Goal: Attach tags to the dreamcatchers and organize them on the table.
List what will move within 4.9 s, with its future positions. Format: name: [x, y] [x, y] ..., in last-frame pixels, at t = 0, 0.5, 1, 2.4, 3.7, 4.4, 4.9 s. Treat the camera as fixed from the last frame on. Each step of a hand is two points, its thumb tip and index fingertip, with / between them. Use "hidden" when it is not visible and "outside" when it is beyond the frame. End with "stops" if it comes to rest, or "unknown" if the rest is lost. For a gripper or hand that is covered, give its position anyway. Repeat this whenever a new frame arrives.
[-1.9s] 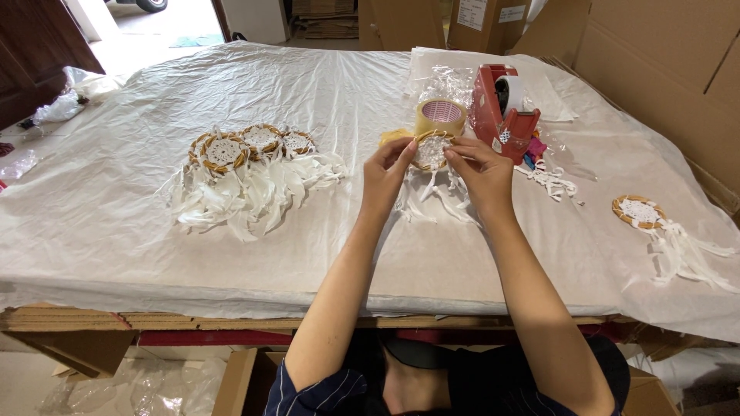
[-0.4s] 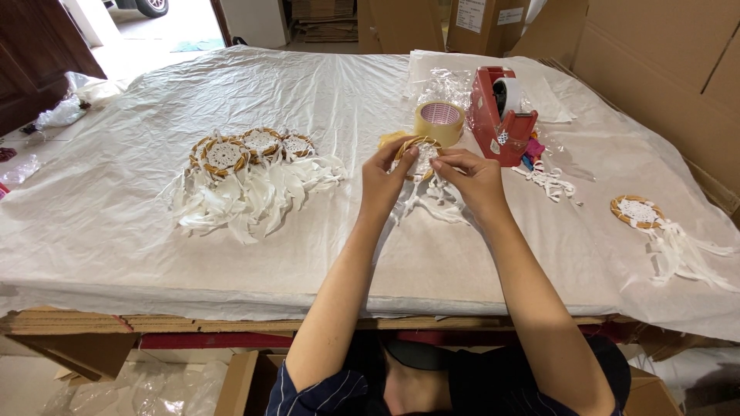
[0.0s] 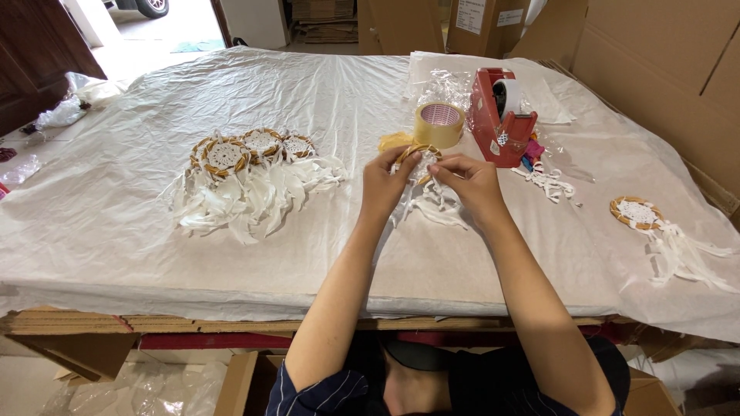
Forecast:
dreamcatcher with white feathers: [423, 173] [431, 174] [432, 180] [437, 184] [445, 188] [452, 202] [446, 204]
left hand: [422, 153]/[416, 146] [432, 162]/[422, 153] [437, 174]/[428, 153] [440, 183]/[435, 160] [431, 160]/[433, 155] [440, 179]/[443, 174] [439, 185]/[439, 176]
right hand: [431, 169]/[432, 164] [438, 162]/[439, 160] [437, 166]/[435, 166] [438, 169]/[440, 175] [439, 165]/[446, 147] [441, 186]/[446, 167] [438, 191]/[442, 171]

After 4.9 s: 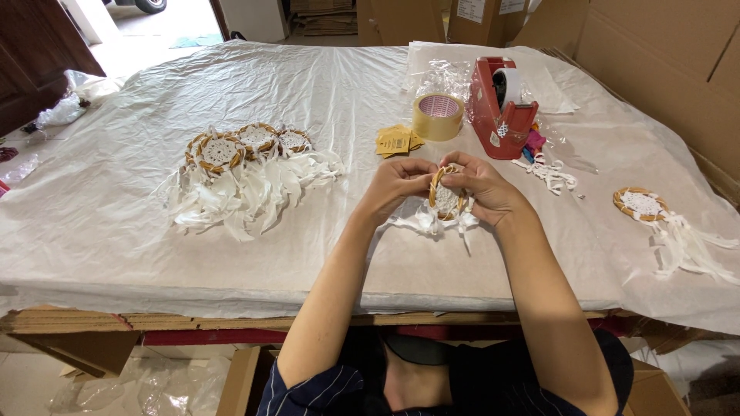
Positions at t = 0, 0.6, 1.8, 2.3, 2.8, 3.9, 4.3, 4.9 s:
dreamcatcher with white feathers: [446, 198] [444, 191] [441, 191] [437, 196] [450, 194] [438, 179] stops
left hand: [438, 178]/[439, 170] [433, 166]/[434, 161] [430, 164]/[430, 156] [428, 170]/[429, 164] [431, 164]/[431, 161] [437, 160]/[427, 151] [433, 155]/[425, 148] [437, 160]/[433, 149]
right hand: [437, 184]/[441, 164] [450, 159]/[441, 158] [443, 157]/[442, 158] [444, 163]/[438, 161] [447, 163]/[439, 158] [449, 144]/[451, 139] [430, 157]/[440, 136] [437, 154]/[447, 137]

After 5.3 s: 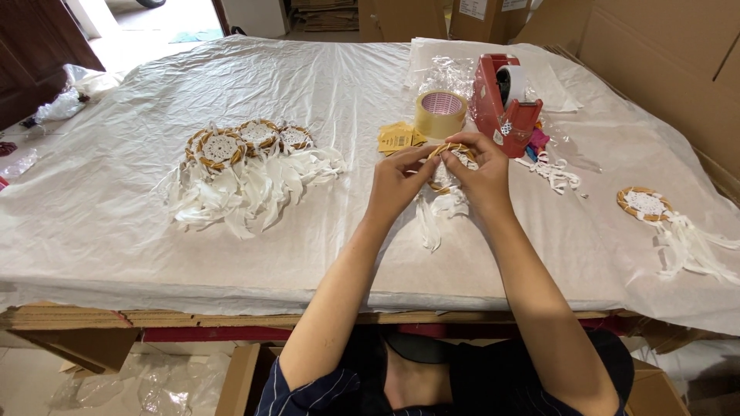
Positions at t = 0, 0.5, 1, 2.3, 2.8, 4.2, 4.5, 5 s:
dreamcatcher with white feathers: [445, 180] [447, 178] [446, 186] [474, 213] [480, 212] [451, 163] [442, 163] [435, 176]
left hand: [445, 159]/[440, 144] [445, 159]/[440, 142] [434, 158]/[442, 152] [488, 192]/[484, 179] [484, 189]/[484, 185] [440, 145]/[436, 141] [434, 143]/[428, 138] [434, 151]/[431, 147]
right hand: [442, 152]/[452, 136] [442, 153]/[453, 137] [445, 162]/[450, 149] [490, 192]/[439, 154] [504, 189]/[434, 155] [440, 145]/[466, 135] [438, 147]/[447, 135] [435, 158]/[437, 152]

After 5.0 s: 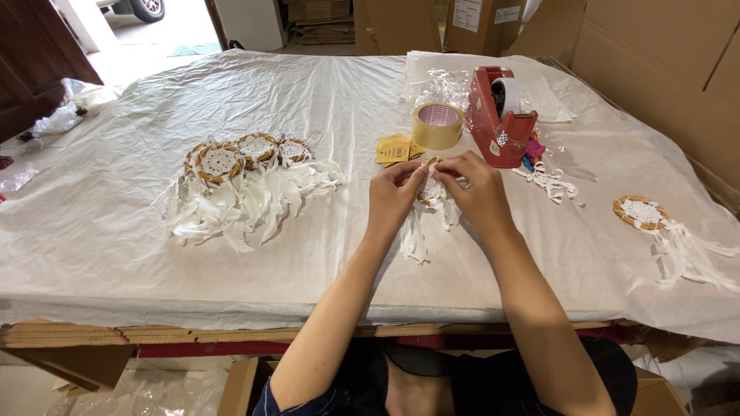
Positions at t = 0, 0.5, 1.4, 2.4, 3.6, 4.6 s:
dreamcatcher with white feathers: [430, 192] [430, 195] [428, 195] [435, 186] [419, 203] [393, 201]
left hand: [429, 166]/[426, 163] [428, 167]/[425, 164] [428, 166]/[426, 164] [427, 160]/[433, 162] [412, 162]/[410, 160] [378, 165]/[377, 164]
right hand: [430, 174]/[432, 168] [434, 170]/[433, 166] [430, 169]/[430, 169] [447, 163]/[447, 153] [424, 189]/[425, 174] [399, 160]/[402, 163]

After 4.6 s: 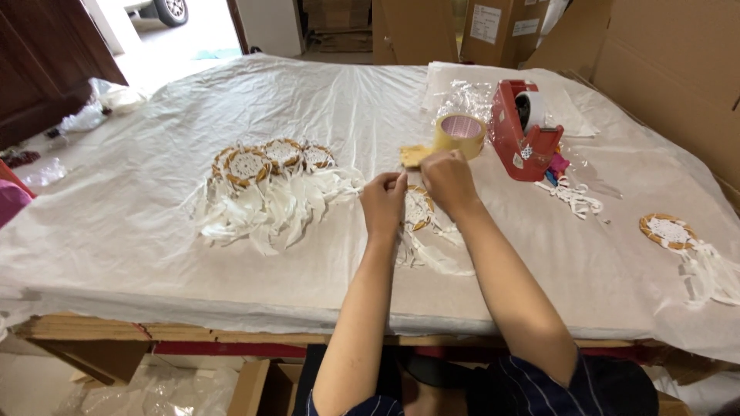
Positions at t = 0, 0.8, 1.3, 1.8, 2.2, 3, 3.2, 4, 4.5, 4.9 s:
dreamcatcher with white feathers: [417, 213] [420, 221] [422, 220] [430, 214] stops
yellow paper tag: hidden [416, 167] [430, 143] [446, 152] [449, 170] [449, 177] [451, 178] [448, 181] stops
left hand: [405, 176]/[402, 175] [416, 183]/[415, 182] [417, 183]/[415, 183] [432, 175]/[431, 170] [434, 182]/[429, 168] [437, 182]/[423, 157] [438, 182]/[424, 158] [437, 173]/[433, 167] [437, 173]/[432, 166] [432, 179]/[433, 164]
right hand: [423, 171]/[426, 175] [424, 179]/[420, 182] [439, 164]/[426, 160] [453, 161]/[448, 151] [449, 163]/[438, 155] [449, 170]/[435, 165] [447, 171]/[434, 166] [437, 169]/[434, 166] [439, 168]/[438, 165] [451, 168]/[449, 167]

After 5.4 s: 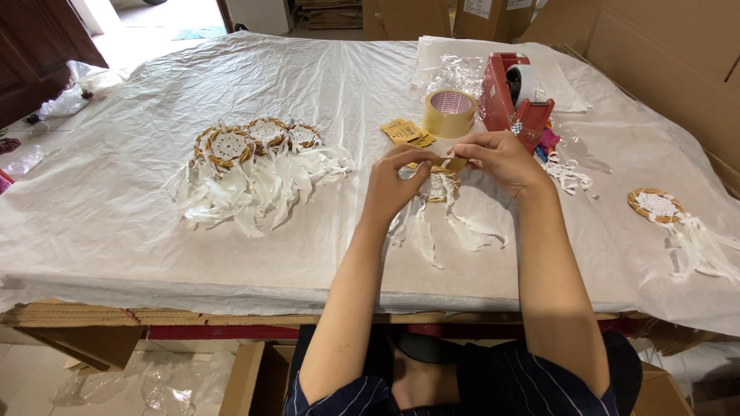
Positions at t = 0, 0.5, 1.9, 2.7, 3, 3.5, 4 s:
dreamcatcher with white feathers: [437, 193] [439, 193] [439, 193] [437, 191] [424, 189] stops
left hand: [432, 165]/[438, 156] [430, 169]/[436, 162] [443, 172]/[438, 178] [441, 172]/[432, 162] [425, 162]/[415, 154] stops
right hand: [454, 149]/[451, 144] [439, 151]/[438, 150] [442, 146]/[440, 144] [441, 145]/[438, 141] [435, 179]/[425, 160] [425, 166]/[417, 153] [424, 151]/[428, 139]

